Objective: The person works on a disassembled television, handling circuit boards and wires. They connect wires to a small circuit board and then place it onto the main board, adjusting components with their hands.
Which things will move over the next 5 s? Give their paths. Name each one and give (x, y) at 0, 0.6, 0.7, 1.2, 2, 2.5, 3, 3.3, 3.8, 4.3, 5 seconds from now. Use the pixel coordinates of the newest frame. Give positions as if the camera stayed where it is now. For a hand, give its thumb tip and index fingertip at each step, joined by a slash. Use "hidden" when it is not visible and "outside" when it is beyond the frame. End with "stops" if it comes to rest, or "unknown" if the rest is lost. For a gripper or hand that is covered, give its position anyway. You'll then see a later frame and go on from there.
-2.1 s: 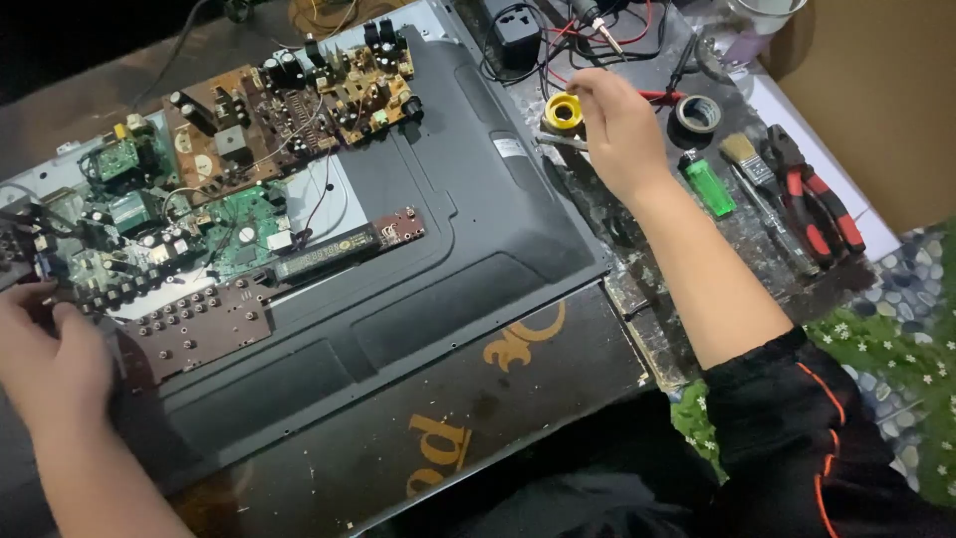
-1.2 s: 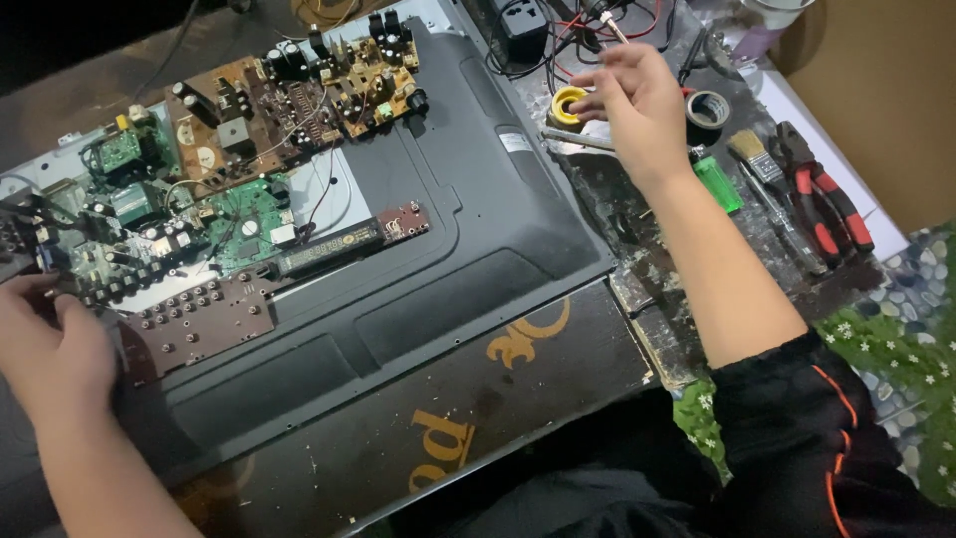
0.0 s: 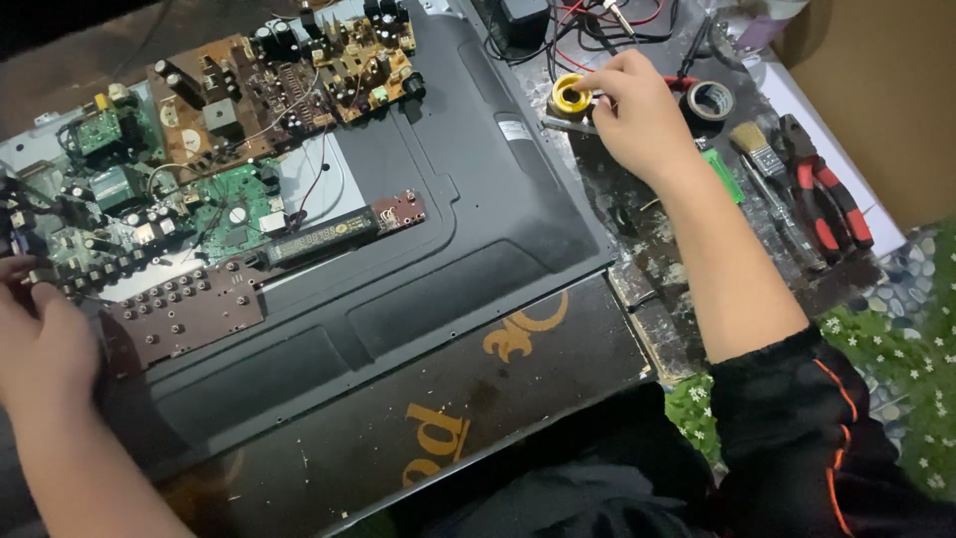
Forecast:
yellow solder spool: (571, 96) (591, 62) (577, 64) (430, 398) stops
thin black wire: hidden hidden hidden hidden hidden hidden (195, 268) (191, 258) (170, 251) stops
left hand: (35, 290)/(37, 267) (35, 289)/(43, 263) (30, 289)/(36, 263) (21, 293)/(31, 267) (23, 296)/(25, 262) outside/(9, 262) (217, 277)/(198, 254) (178, 273)/(183, 258) (148, 278)/(161, 256) (171, 280)/(180, 249) (139, 284)/(153, 261)
right hand: (603, 97)/(573, 85) (604, 79)/(599, 65) (591, 83)/(586, 68) (449, 386)/(436, 392) (399, 327)/(383, 330) (252, 223)/(227, 226) (227, 251)/(205, 255) (220, 252)/(200, 258) (227, 238)/(198, 245) (227, 250)/(184, 248) (219, 247)/(228, 248)

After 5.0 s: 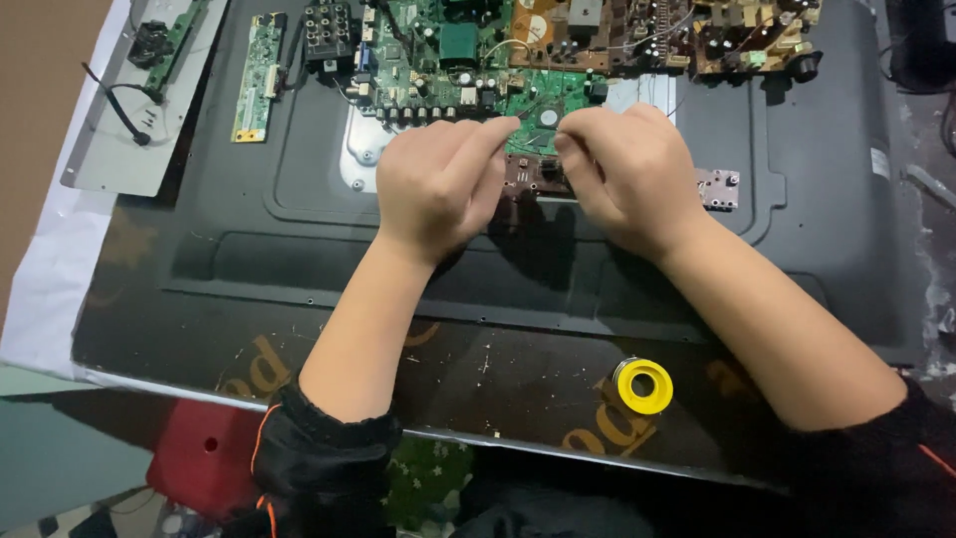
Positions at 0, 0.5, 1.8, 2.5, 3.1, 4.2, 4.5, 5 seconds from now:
thin black wire: (521, 123) (506, 126) (505, 125) (506, 128) (508, 132) (531, 138) (519, 152) (523, 166)
short piece of silver solder wire: (538, 145) (536, 159) (556, 118) (563, 129) (575, 119) (594, 98) (601, 151) (612, 232)
left hand: (486, 140)/(511, 125) (491, 133)/(494, 151) (476, 130)/(503, 108) (479, 133)/(506, 110) (482, 134)/(514, 115) (506, 158)/(534, 136) (515, 154)/(519, 113) (519, 165)/(523, 158)
right hand: (564, 140)/(560, 145) (552, 164)/(556, 167) (592, 103)/(578, 86) (578, 133)/(568, 116) (584, 129)/(581, 115) (582, 126)/(563, 114) (539, 168)/(533, 158) (534, 183)/(534, 205)

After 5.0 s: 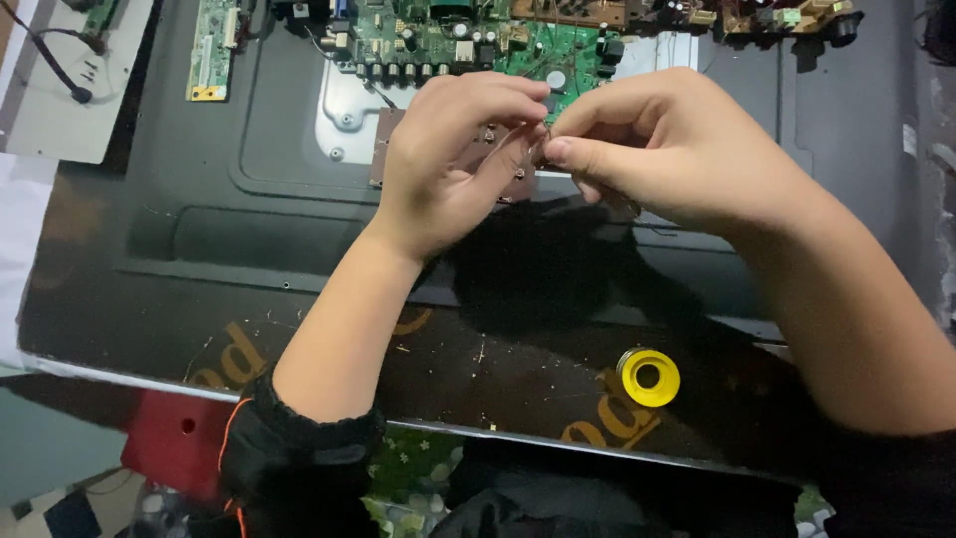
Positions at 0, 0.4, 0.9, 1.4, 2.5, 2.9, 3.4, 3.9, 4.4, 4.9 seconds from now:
thin black wire: (536, 130) (540, 138) (546, 136) (555, 131) (542, 140) (540, 143) (539, 151) (537, 153) (534, 140) (507, 106)
short piece of silver solder wire: (635, 209) (651, 201) (638, 196) (670, 175) (649, 185) (650, 192) hidden hidden hidden (612, 152)
left hand: (532, 128)/(538, 120) (527, 148)/(539, 134) (530, 144)/(541, 136) (532, 137)/(555, 134) (519, 148)/(547, 137) (518, 151)/(547, 144) (530, 151)/(543, 148) (528, 146)/(534, 145) (522, 129)/(527, 136) (498, 112)/(498, 112)
right hand: (548, 151)/(546, 177) (545, 165)/(553, 194) (548, 151)/(556, 183) (569, 145)/(576, 174) (564, 154)/(569, 178) (559, 159)/(563, 185) (565, 166)/(564, 190) (568, 167)/(560, 187) (561, 166)/(559, 174) (885, 17)/(934, 12)

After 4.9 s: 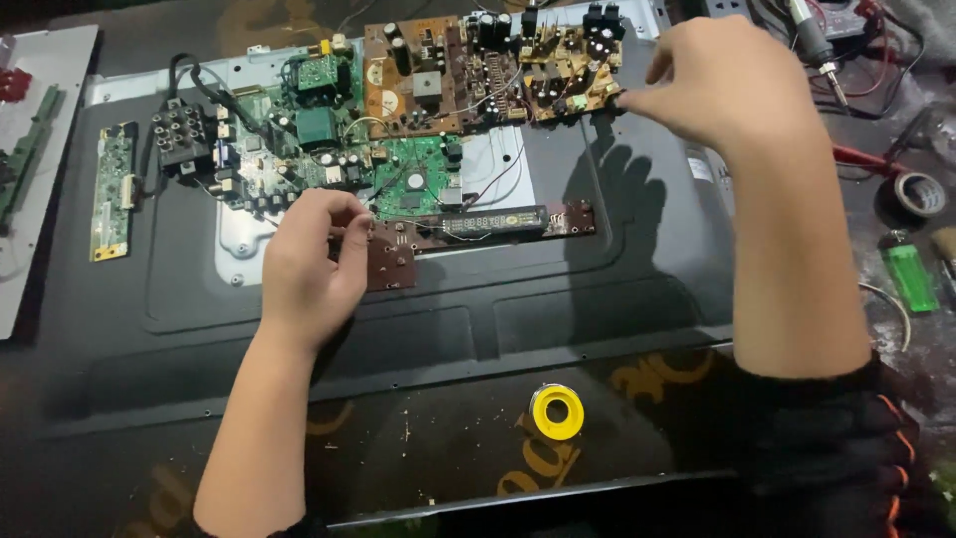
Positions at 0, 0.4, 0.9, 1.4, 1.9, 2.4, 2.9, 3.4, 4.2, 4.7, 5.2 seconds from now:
thin black wire: (369, 212) (369, 214) (369, 213) (371, 214) (372, 215) (374, 214) (371, 213) (372, 213) (375, 217) (401, 234) (410, 245)
left hand: (362, 219)/(363, 219) (360, 219)/(362, 221) (362, 222)/(365, 221) (365, 222)/(366, 222) (365, 222)/(368, 221) (367, 221)/(368, 221) (363, 221)/(367, 221) (362, 222)/(367, 220) (370, 214)/(371, 217) (399, 235)/(393, 230) (401, 244)/(402, 246)
right hand: (626, 97)/(660, 86) (615, 92)/(624, 66) (611, 104)/(615, 103) (607, 112)/(617, 96) (588, 111)/(620, 94) (619, 42)/(601, 8) (624, 36)/(613, 40) (629, 21)/(609, 15) (414, 224)/(390, 197) (433, 242)/(428, 226) (472, 224)/(458, 236)

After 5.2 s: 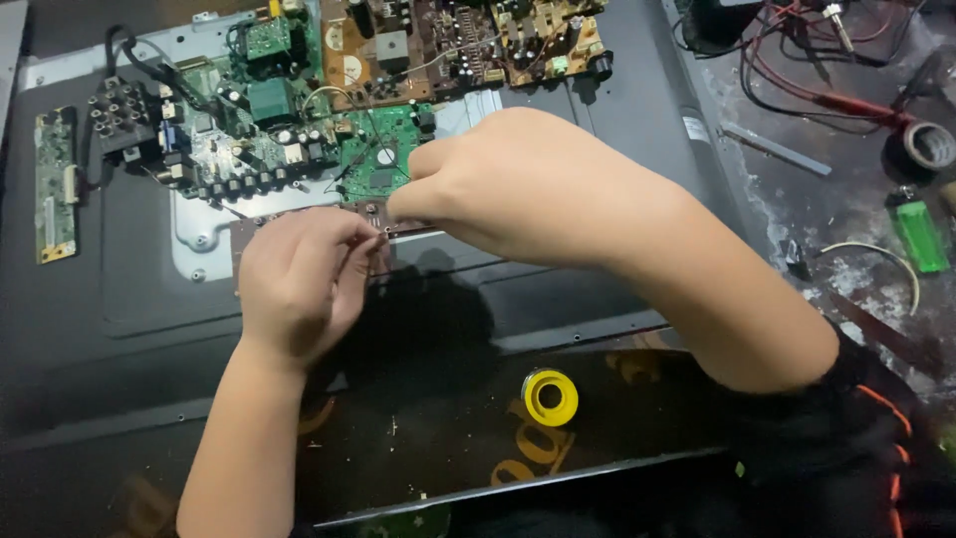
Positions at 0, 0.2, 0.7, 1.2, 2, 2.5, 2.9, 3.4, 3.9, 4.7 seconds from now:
long brown circuit board with buttons and display: (381, 227) (381, 227) (381, 227) (381, 227) (381, 227) (381, 227) (381, 227) (381, 227) (442, 224) (436, 213)
thin black wire: (381, 232) (377, 226) (342, 202) (329, 212) (334, 189) (317, 196) hidden hidden hidden hidden
left hand: (372, 230)/(373, 232) (357, 218)/(360, 226) (344, 212)/(334, 210) (354, 224)/(346, 208) (345, 222)/(342, 217) (302, 193)/(312, 201) (307, 174)/(310, 181) (510, 248)/(486, 247) (549, 188)/(559, 164) (550, 194)/(565, 159)
right hand: (449, 204)/(434, 219) (446, 221)/(455, 226) (381, 220)/(346, 211) (339, 225)/(326, 213) (333, 305)/(356, 312) outside (615, 103)/(569, 93) (601, 169)/(604, 164) (596, 179)/(608, 182) (610, 178)/(614, 177)

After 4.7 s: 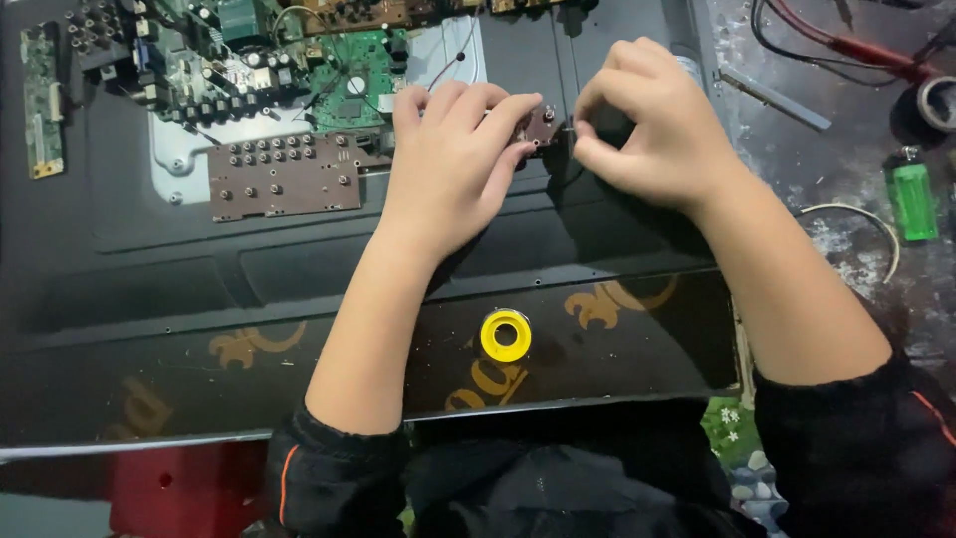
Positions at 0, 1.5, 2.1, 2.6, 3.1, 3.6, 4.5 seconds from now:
left hand: (516, 139)/(531, 103) (524, 130)/(529, 107) (531, 129)/(535, 134) (514, 132)/(522, 134) (546, 150)/(543, 148) (539, 154)/(546, 122) (523, 146)/(537, 120)
right hand: (582, 126)/(585, 125) (565, 124)/(561, 121) (558, 128)/(547, 127) (556, 141)/(567, 149) (559, 140)/(564, 147) (568, 139)/(554, 145) (576, 156)/(547, 141)

